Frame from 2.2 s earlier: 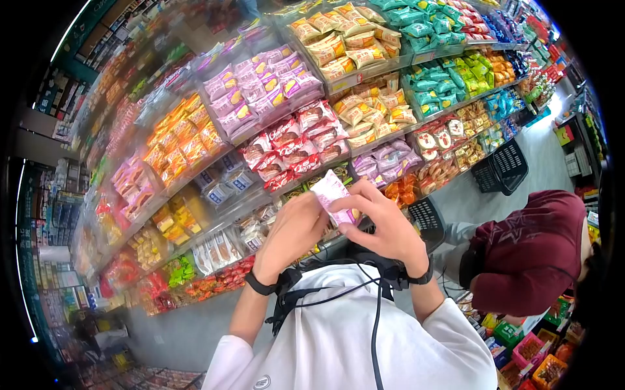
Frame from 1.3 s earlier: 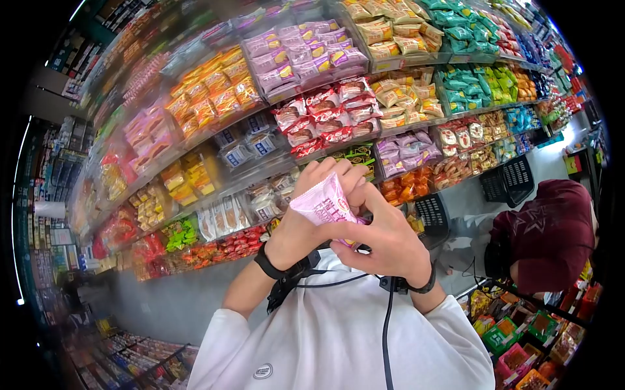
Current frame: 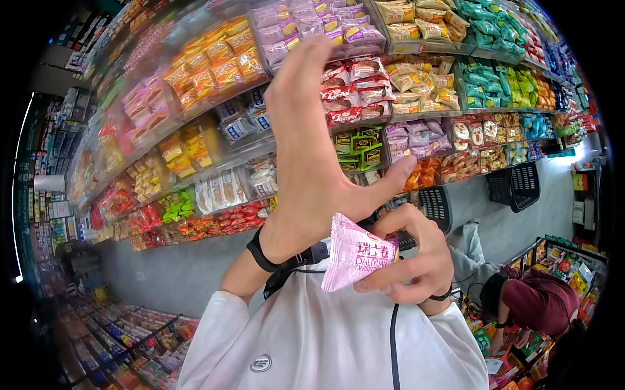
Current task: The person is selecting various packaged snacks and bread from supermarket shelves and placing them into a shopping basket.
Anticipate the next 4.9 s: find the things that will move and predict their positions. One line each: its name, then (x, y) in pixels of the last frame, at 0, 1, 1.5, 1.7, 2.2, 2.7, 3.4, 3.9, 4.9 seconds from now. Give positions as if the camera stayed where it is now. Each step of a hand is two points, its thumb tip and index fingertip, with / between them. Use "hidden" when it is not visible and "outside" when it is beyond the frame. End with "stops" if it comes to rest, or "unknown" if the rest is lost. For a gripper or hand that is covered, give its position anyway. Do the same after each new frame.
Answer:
pink Swiss roll packet: (357, 255) (398, 188) (369, 201) (362, 202) (355, 209) hidden hidden (379, 208) hidden
left hand: (397, 157)/(326, 43) (412, 205)/(402, 79) (362, 188)/(377, 121) (364, 191)/(364, 119) (367, 198)/(360, 124) (381, 204)/(375, 131) (386, 205)/(399, 138) (394, 201)/(413, 134) (399, 235)/(414, 157)
right hand: (383, 281)/(357, 281) (388, 227)/(385, 167) (352, 217)/(349, 192) (348, 216)/(342, 189) (344, 216)/(342, 202) (345, 217)/(345, 204) (361, 226)/(352, 210) (355, 223)/(353, 202) (368, 237)/(358, 221)

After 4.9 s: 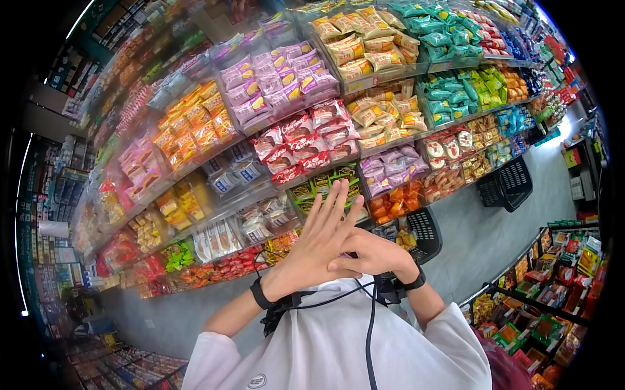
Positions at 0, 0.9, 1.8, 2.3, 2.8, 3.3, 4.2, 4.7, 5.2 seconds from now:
pink Swiss roll packet: hidden hidden (348, 256) (349, 250) (355, 245) (356, 246) (355, 244) (349, 245) (355, 245)
left hand: (361, 267)/(360, 196) (358, 254)/(372, 197) (354, 256)/(379, 212) (358, 246)/(381, 201) (360, 239)/(373, 186) (358, 238)/(375, 185) (359, 238)/(381, 189) (348, 228)/(363, 182) (355, 241)/(368, 188)
right hand: (330, 272)/(324, 259) (321, 279)/(318, 243) (325, 278)/(319, 240) (324, 274)/(322, 233) (331, 264)/(330, 238) (337, 264)/(332, 242) (337, 266)/(331, 233) (323, 265)/(327, 228) (333, 269)/(331, 244)

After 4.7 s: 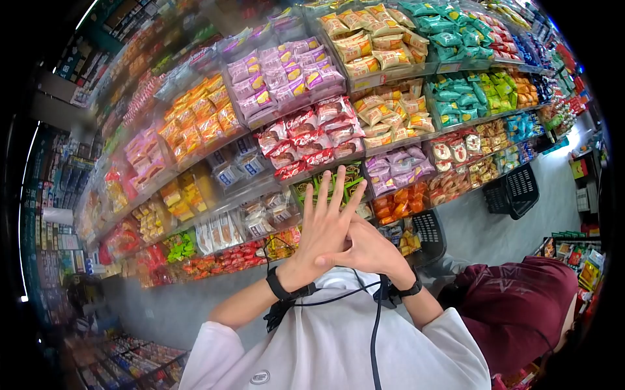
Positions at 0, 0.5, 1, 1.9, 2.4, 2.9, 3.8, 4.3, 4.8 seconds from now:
pink Swiss roll packet: (347, 244) (352, 245) (337, 243) (307, 239) (244, 245) (218, 254) (202, 260) (205, 262) (211, 262)
left hand: (347, 226)/(364, 181) (353, 240)/(368, 187) (353, 247)/(367, 191) (317, 262)/(311, 212) (254, 259)/(240, 231) (227, 269)/(214, 240) (210, 272)/(201, 247) (211, 275)/(203, 249) (216, 275)/(211, 249)
right hand: (318, 264)/(325, 226) (328, 268)/(329, 242) (332, 272)/(330, 252) (327, 237)/(311, 254) (383, 251)/(307, 265) (260, 255)/(267, 265) (260, 236)/(270, 253) (290, 255)/(296, 262) (316, 268)/(321, 265)

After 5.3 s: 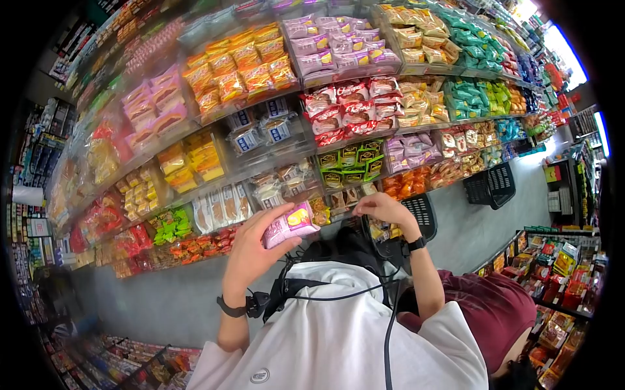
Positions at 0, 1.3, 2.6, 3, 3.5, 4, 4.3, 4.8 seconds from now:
pink Swiss roll packet: (290, 224) (389, 173) (417, 149) hidden hidden hidden hidden hidden
left hand: (298, 242)/(290, 206) (396, 188)/(386, 151) (372, 178)/(364, 155) (356, 179)/(345, 158) (304, 180)/(298, 157) (197, 232)/(198, 220) (220, 258)/(221, 252) (211, 300)/(214, 299)
right hand: (360, 209)/(357, 211) (408, 184)/(391, 158) (412, 152)/(413, 145) (410, 168)/(405, 172) (398, 203)/(396, 203) (351, 247)/(350, 251) (351, 268)/(350, 282) (332, 310)/(331, 314)

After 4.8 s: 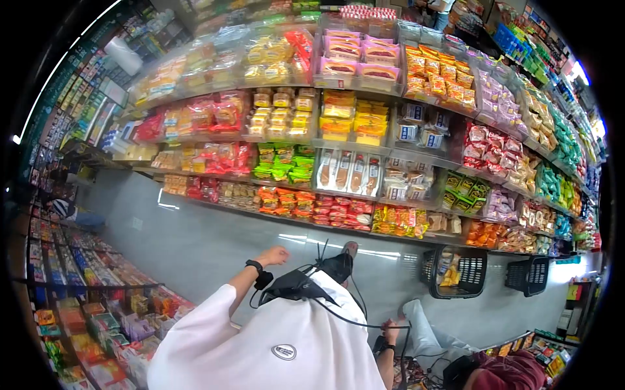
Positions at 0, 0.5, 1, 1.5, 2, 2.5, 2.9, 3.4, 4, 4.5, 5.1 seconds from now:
clear bread slice pack with yellow and white label: hidden hidden hidden hidden (313, 108) (317, 107) (290, 104) (164, 139) (141, 137) (134, 141) (132, 145)
left hand: (287, 255)/(288, 256) (243, 263)/(245, 265) (217, 236)/(218, 239) (200, 230)/(200, 238) (200, 260)/(204, 262) (193, 258)/(193, 258) (173, 228)/(175, 228) (163, 156)/(157, 130) (140, 148)/(137, 135) (130, 152)/(133, 143) (128, 158)/(132, 148)
right hand: (390, 318)/(385, 322) (362, 317)/(356, 320) (343, 279)/(339, 281) (294, 164)/(297, 163) (311, 113)/(321, 100) (315, 110)/(326, 99) (290, 109)/(294, 96) (167, 146)/(165, 130) (132, 178)/(125, 158) (129, 190)/(120, 182) (130, 186)/(123, 175)

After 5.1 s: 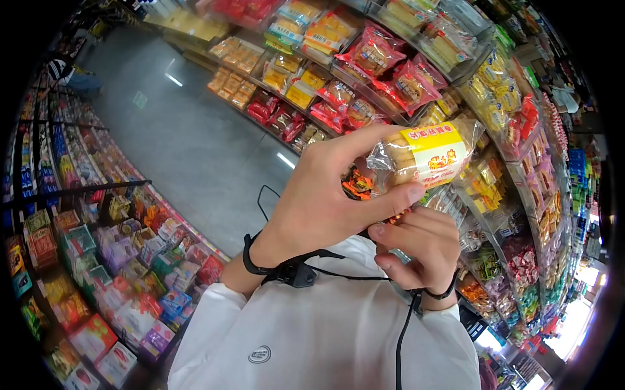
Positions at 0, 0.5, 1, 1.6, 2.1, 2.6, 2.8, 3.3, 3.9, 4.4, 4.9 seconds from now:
clear bread slice pack with yellow and white label: (429, 155) (420, 159) (438, 173) (427, 169) (410, 162) (396, 177) (392, 190) (392, 193) (374, 202) (405, 208) (481, 179)
left hand: (415, 195)/(397, 137) (403, 201)/(384, 143) (418, 214)/(404, 150) (414, 197)/(409, 148) (407, 189)/(401, 150) (389, 181)/(387, 144) (384, 191)/(383, 157) (368, 234)/(370, 150) (346, 232)/(358, 162) (380, 227)/(397, 174) (407, 186)/(415, 165)
right hand: (369, 253)/(367, 226) (359, 258)/(357, 236) (370, 268)/(370, 245) (364, 267)/(368, 211) (380, 253)/(379, 210) (423, 224)/(440, 203) (413, 222)/(453, 169) (402, 230)/(434, 180) (386, 238)/(412, 186) (414, 234)/(428, 192) (477, 192)/(490, 179)

